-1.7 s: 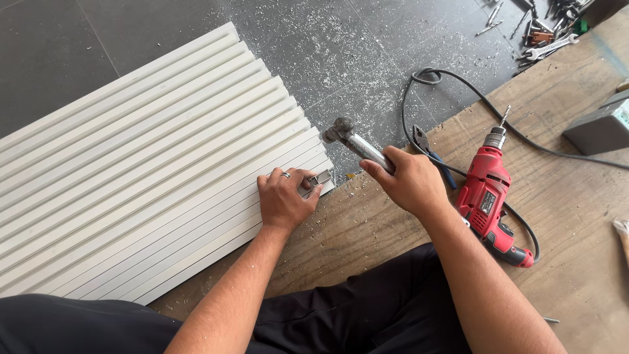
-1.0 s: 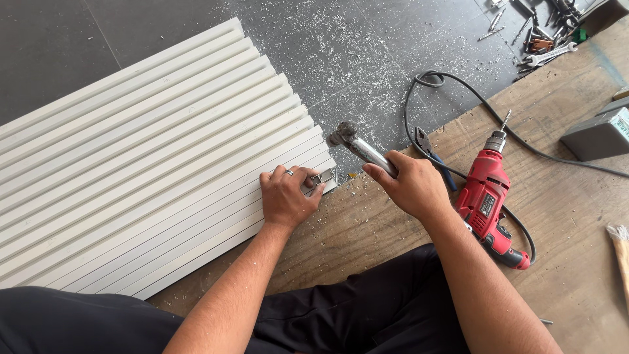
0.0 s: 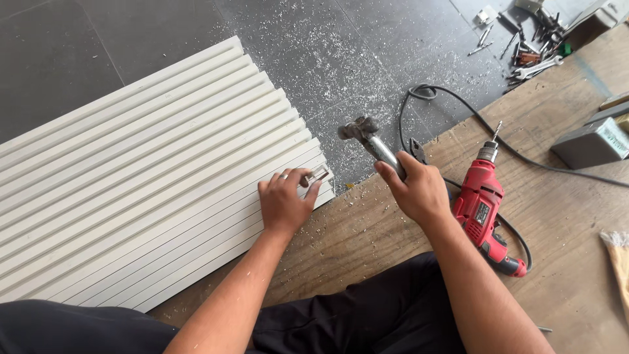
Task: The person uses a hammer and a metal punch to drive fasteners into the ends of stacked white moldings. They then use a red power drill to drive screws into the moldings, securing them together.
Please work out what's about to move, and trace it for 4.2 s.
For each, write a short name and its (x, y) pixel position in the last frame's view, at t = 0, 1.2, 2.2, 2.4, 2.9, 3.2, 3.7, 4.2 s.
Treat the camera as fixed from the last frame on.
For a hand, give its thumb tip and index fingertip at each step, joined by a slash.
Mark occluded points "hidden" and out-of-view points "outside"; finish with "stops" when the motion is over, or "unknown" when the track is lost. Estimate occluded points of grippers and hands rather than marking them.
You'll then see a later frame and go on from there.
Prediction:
ball-peen hammer with metal handle: (386, 156) (382, 162) (380, 157) (381, 156) (377, 158) (370, 160) (375, 154) (380, 155)
small metal punch jig: (316, 176) (317, 180) (314, 174) (314, 173) (315, 173) (314, 171) (309, 162) (310, 164)
left hand: (319, 183)/(309, 176) (324, 185)/(316, 177) (319, 179)/(308, 170) (319, 178)/(308, 169) (319, 178)/(309, 168) (318, 177)/(309, 166) (312, 169)/(301, 159) (315, 170)/(303, 159)
right hand: (377, 165)/(399, 175) (371, 173)/(391, 179) (370, 165)/(389, 171) (370, 165)/(388, 170) (367, 167)/(386, 175) (361, 171)/(381, 176) (365, 162)/(390, 171) (370, 162)/(393, 176)

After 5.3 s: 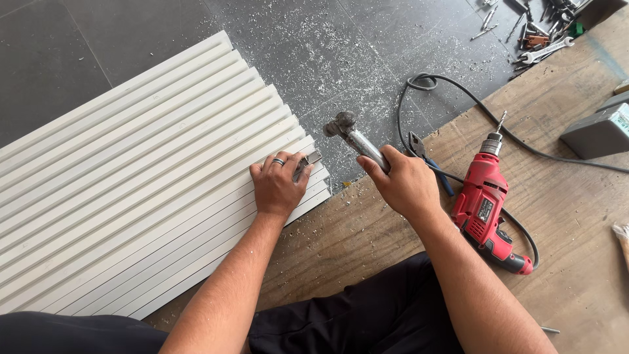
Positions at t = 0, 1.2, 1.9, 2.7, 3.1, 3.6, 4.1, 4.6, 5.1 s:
ball-peen hammer with metal handle: (371, 152) (365, 153) (363, 155) (354, 127) (366, 137) (363, 133) (358, 135) (358, 160) (365, 187)
small metal punch jig: (308, 161) (306, 161) (306, 161) (303, 158) (304, 156) (302, 155) (303, 154) (299, 150) (297, 149)
left hand: (311, 167)/(300, 156) (309, 165)/(301, 157) (311, 166)/(302, 156) (306, 161)/(295, 150) (307, 162)/(295, 153) (306, 161)/(297, 150) (308, 161)/(297, 148) (304, 157)/(292, 147) (302, 155)/(291, 146)
right hand: (360, 160)/(383, 170) (355, 162)/(376, 169) (354, 163)/(376, 170) (343, 135)/(362, 154) (358, 143)/(378, 164) (353, 138)/(374, 161) (348, 140)/(370, 165) (352, 164)/(366, 179) (353, 166)/(354, 189)

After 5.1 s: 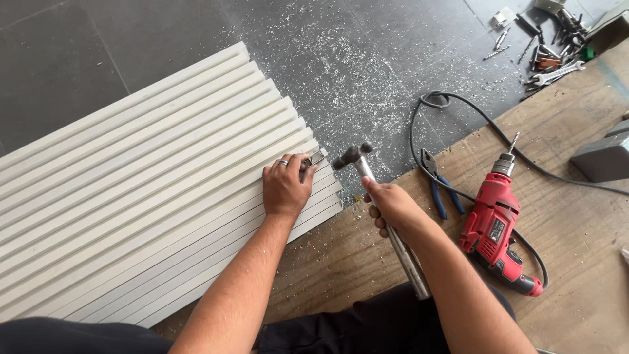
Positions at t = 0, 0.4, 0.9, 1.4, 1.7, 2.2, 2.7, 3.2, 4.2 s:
ball-peen hammer with metal handle: (378, 202) (378, 201) (384, 195) (384, 191) (382, 189) (382, 189) (353, 172) (366, 156) (374, 147)
right hand: (366, 180)/(367, 204) (371, 171)/(364, 193) (377, 163)/(371, 183) (377, 159)/(370, 180) (375, 158)/(369, 178) (373, 158)/(367, 181) (347, 183)/(366, 190) (362, 168)/(377, 179) (367, 153)/(382, 172)

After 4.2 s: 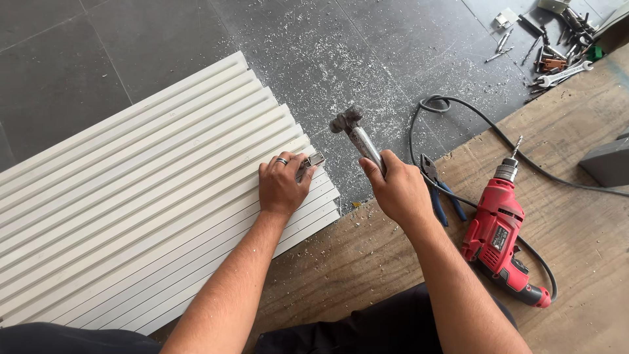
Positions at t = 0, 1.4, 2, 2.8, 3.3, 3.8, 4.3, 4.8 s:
ball-peen hammer with metal handle: (371, 152) (342, 169) (373, 148) (367, 151) (354, 149) (340, 143) (358, 142) (357, 139)
small metal punch jig: (310, 162) (307, 166) (299, 152) (302, 152) (302, 151) (299, 152) (290, 143) (293, 141)
left hand: (314, 169)/(304, 157) (316, 170)/(305, 157) (300, 158)/(290, 148) (306, 159)/(297, 149) (305, 159)/(297, 149) (303, 155)/(292, 144) (295, 151)/(285, 141) (298, 149)/(287, 139)
right hand: (362, 158)/(379, 177) (339, 181)/(359, 187) (367, 155)/(384, 170) (361, 157)/(376, 175) (347, 158)/(363, 174) (335, 156)/(352, 171) (352, 148)/(368, 164) (353, 148)/(368, 167)

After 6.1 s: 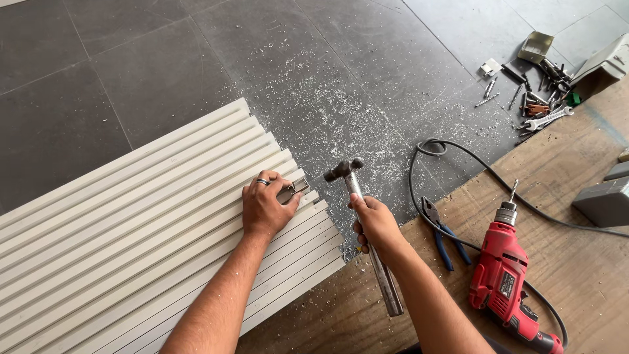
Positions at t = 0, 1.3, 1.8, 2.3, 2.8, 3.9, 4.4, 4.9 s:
ball-peen hammer with metal handle: (366, 224) (350, 194) (371, 184) (361, 185) (373, 180) (349, 174) (326, 180) (363, 185)
small metal punch jig: (294, 189) (284, 179) (291, 180) (295, 178) (302, 170) (301, 175) (294, 176) (278, 170)
left hand: (299, 196)/(288, 185) (288, 184)/(278, 174) (293, 189)/(283, 176) (297, 185)/(288, 174) (307, 176)/(300, 166) (302, 183)/(291, 173) (302, 184)/(291, 173) (281, 171)/(268, 162)
right hand: (354, 196)/(349, 211) (343, 204)/(354, 202) (366, 192)/(372, 191) (357, 190)/(366, 192) (366, 188)/(380, 190) (345, 184)/(358, 177) (321, 190)/(332, 177) (359, 191)/(364, 191)

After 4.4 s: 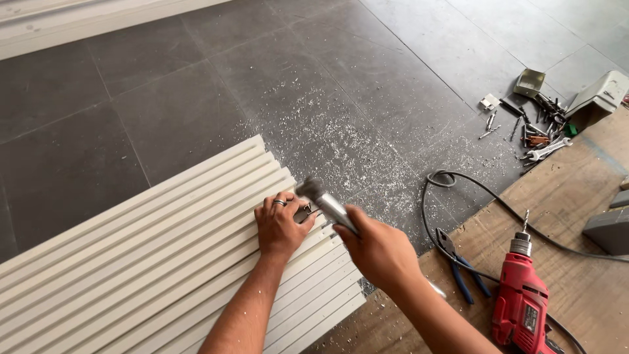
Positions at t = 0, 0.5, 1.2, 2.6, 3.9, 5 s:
ball-peen hammer with metal handle: (340, 216) (375, 220) (382, 214) (369, 215) (368, 222) (375, 215)
small metal punch jig: (306, 210) (291, 205) (289, 206) (293, 205) (299, 201) (286, 198)
left hand: (313, 218)/(303, 208) (293, 207)/(281, 198) (293, 212)/(282, 204) (296, 213)/(287, 202) (299, 207)/(288, 196) (289, 205)/(278, 196)
right hand: (336, 226)/(346, 213) (372, 227)/(376, 226) (381, 221)/(384, 222) (366, 221)/(374, 220) (363, 231)/(372, 230) (372, 222)/(377, 228)

